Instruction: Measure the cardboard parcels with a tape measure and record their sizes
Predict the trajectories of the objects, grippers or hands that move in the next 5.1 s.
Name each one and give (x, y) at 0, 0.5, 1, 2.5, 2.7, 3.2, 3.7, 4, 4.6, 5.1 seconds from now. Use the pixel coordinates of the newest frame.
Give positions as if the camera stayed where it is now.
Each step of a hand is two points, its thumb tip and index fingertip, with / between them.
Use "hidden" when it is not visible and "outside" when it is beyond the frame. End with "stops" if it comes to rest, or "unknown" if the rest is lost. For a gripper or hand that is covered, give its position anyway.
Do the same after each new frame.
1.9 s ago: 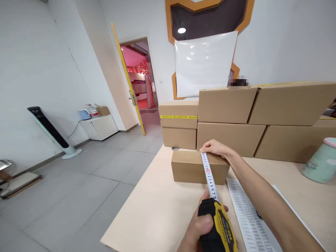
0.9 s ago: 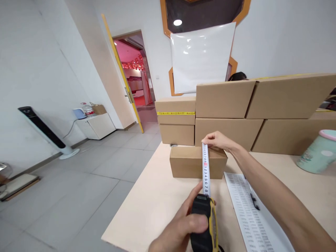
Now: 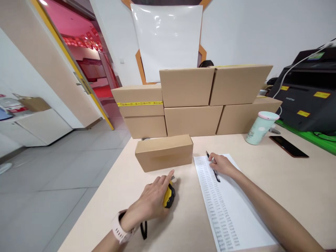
yellow and black tape measure: (168, 196) (169, 188) (162, 187) stops
black pen: (213, 167) (233, 151) (231, 157) (228, 154) stops
left hand: (164, 208)/(174, 172) (168, 198)/(175, 169) (226, 189)/(214, 166) (226, 188)/(214, 166) unknown
right hand: (212, 163)/(211, 161) (226, 144)/(225, 149) (212, 153)/(216, 157) (215, 159)/(219, 161) stops

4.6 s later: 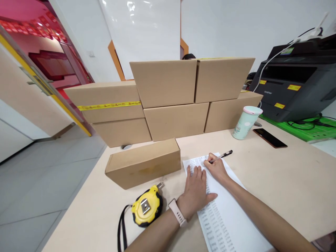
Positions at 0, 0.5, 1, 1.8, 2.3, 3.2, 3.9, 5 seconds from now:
yellow and black tape measure: (146, 207) (146, 207) (146, 207) (146, 207) (146, 207) (146, 214) outside (61, 235)
small cardboard parcel with shipping label: (144, 163) (144, 163) (144, 163) (144, 163) (144, 163) (150, 166) (155, 204) (155, 204)
black pen: (220, 157) (221, 157) (221, 157) (221, 157) (222, 159) (197, 167) stops
right hand: (206, 162)/(211, 164) (206, 161)/(211, 164) (207, 161)/(212, 163) (207, 161)/(212, 164) (208, 157)/(210, 160) (164, 156)/(161, 141) (174, 232)/(169, 210) (185, 170)/(189, 175)

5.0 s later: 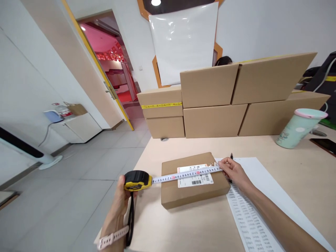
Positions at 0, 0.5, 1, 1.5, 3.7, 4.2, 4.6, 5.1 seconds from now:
yellow and black tape measure: (138, 181) (135, 183) (134, 189) (135, 186) (201, 231) (209, 220) (214, 224) (214, 236)
left hand: (126, 175)/(135, 179) (117, 182)/(134, 187) (109, 194)/(133, 194) (113, 185)/(131, 194) unknown
right hand: (219, 162)/(222, 168) (216, 163)/(219, 170) (216, 164)/(218, 169) (216, 166)/(219, 171) (201, 152)/(200, 155) (189, 157)/(189, 159) stops

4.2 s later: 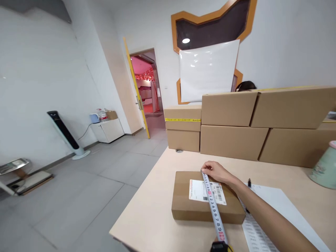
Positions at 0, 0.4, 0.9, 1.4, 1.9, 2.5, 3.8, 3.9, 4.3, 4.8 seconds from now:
yellow and black tape measure: (220, 247) outside outside outside outside outside (169, 234) (164, 231) (168, 178) (194, 217)
small cardboard parcel with shipping label: (207, 197) (207, 197) (207, 197) (207, 197) (207, 197) (207, 197) (205, 195) (206, 193) (203, 168) (203, 166)
right hand: (203, 170)/(203, 173) (204, 172)/(204, 173) (204, 172)/(204, 174) (204, 172)/(204, 175) (205, 172)/(205, 175) (204, 172)/(205, 175) (247, 212)/(237, 191) (246, 218)/(236, 192) (226, 175)/(225, 158) (226, 153)/(221, 149)

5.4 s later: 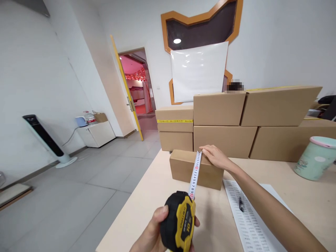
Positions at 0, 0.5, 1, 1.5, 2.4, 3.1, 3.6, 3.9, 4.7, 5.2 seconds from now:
yellow and black tape measure: (178, 221) (179, 222) (178, 224) (178, 225) (206, 248) (185, 205) (186, 196) (182, 193) stops
black pen: (241, 201) (241, 201) (241, 201) (241, 201) (241, 201) (252, 181) (283, 185) (270, 185) (273, 180) (271, 181)
right hand: (203, 149)/(198, 151) (201, 152)/(197, 157) (201, 151)/(197, 157) (201, 151)/(198, 158) (216, 221)/(209, 222) (251, 178)/(245, 176) (270, 173)/(266, 180) (251, 180)/(248, 179) (252, 183)/(259, 190) (251, 184)/(258, 190)

